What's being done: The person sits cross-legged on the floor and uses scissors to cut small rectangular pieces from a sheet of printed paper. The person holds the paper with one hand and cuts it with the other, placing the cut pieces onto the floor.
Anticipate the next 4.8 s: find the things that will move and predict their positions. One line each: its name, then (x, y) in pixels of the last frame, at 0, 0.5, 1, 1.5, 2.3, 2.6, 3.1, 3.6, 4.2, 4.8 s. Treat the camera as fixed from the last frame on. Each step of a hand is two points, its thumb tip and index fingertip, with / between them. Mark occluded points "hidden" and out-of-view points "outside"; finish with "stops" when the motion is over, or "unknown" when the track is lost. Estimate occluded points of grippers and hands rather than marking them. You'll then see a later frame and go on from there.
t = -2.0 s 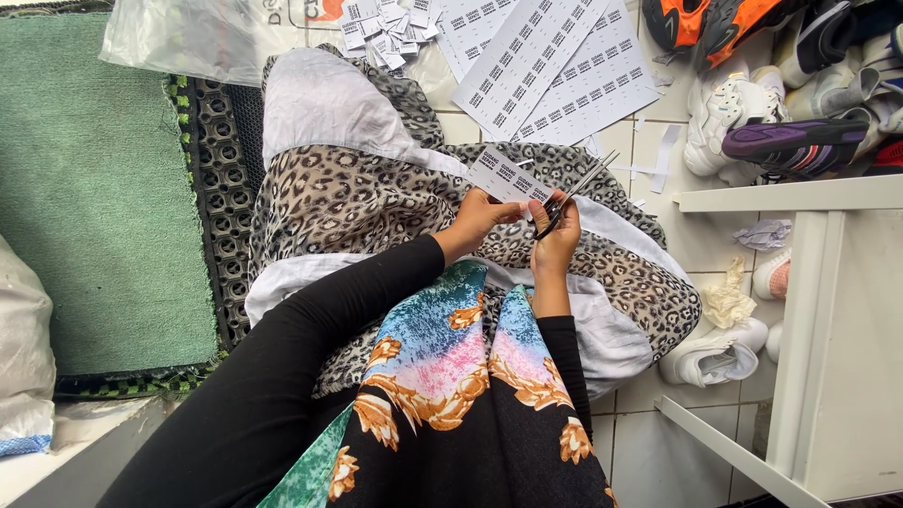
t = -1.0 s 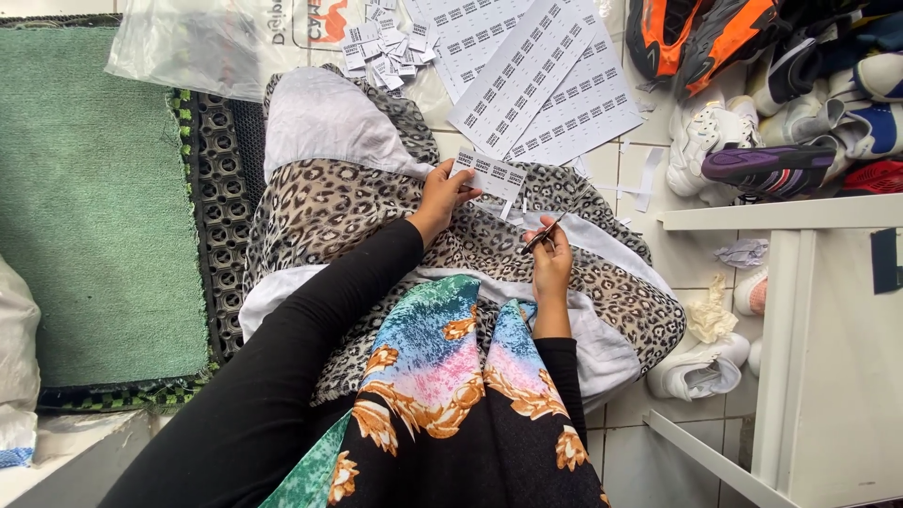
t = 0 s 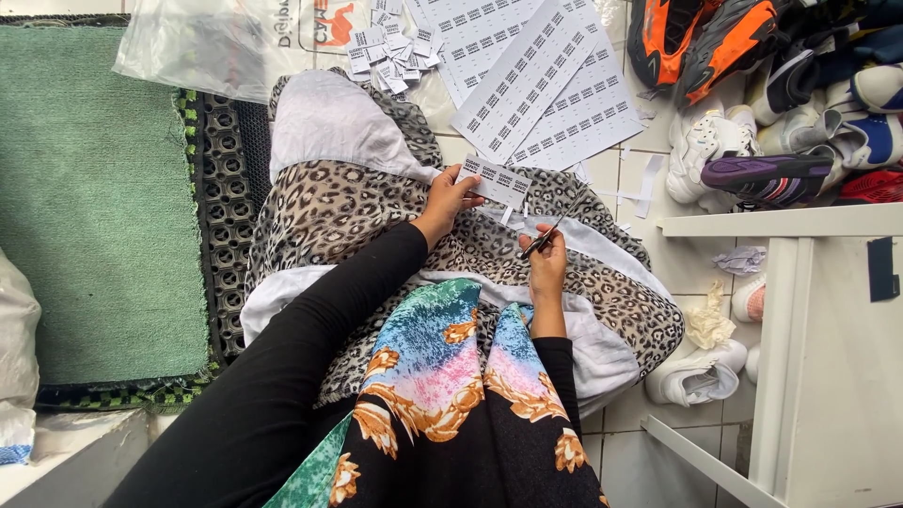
black-handled scissors: (545, 237) (550, 227) (542, 237) (507, 240) (505, 230) stops
printed paper label strip: (494, 182) (497, 183) (502, 179) (505, 174) (522, 189) (523, 191) stops
left hand: (479, 177)/(478, 170) (474, 174)/(477, 171) (477, 177)/(478, 171) (480, 178)/(481, 173) (496, 191)/(494, 189) (499, 196)/(497, 195) (500, 201)/(498, 198) stops
right hand: (522, 237)/(541, 227) (522, 236)/(536, 224) (513, 238)/(530, 231) (484, 248)/(494, 254) (488, 238)/(488, 238) stops

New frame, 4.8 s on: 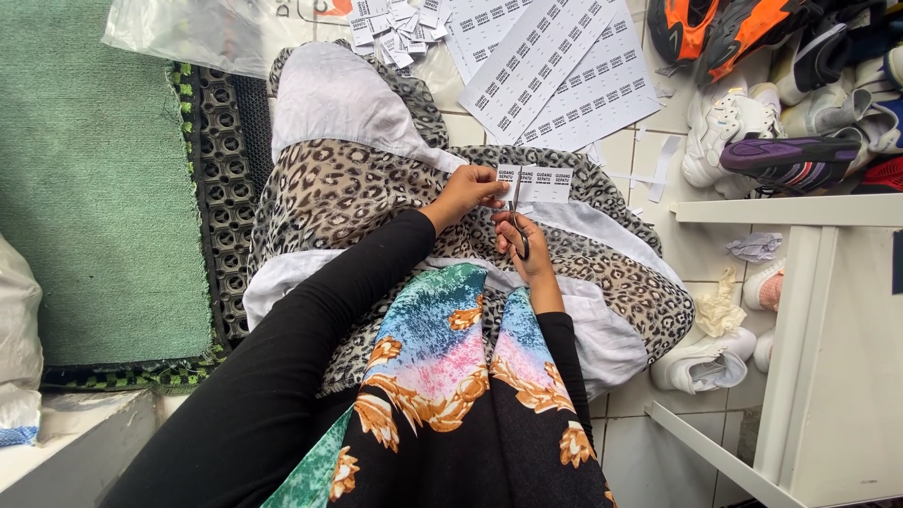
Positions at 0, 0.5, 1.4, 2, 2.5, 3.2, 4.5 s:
black-handled scissors: (515, 212) (515, 212) (512, 211) (512, 211) (515, 211) (527, 213) (534, 227)
left hand: (507, 187)/(504, 188) (507, 185)/(504, 187) (506, 184)/(500, 189) (507, 190)/(503, 191) (511, 195)/(506, 196) (453, 69)/(405, 65) (506, 213)/(501, 174)
right hand: (502, 222)/(497, 216) (501, 221)/(496, 216) (497, 220)/(497, 218) (496, 219)/(497, 220) (498, 217)/(499, 221) (508, 216)/(508, 217) (510, 220)/(517, 222)

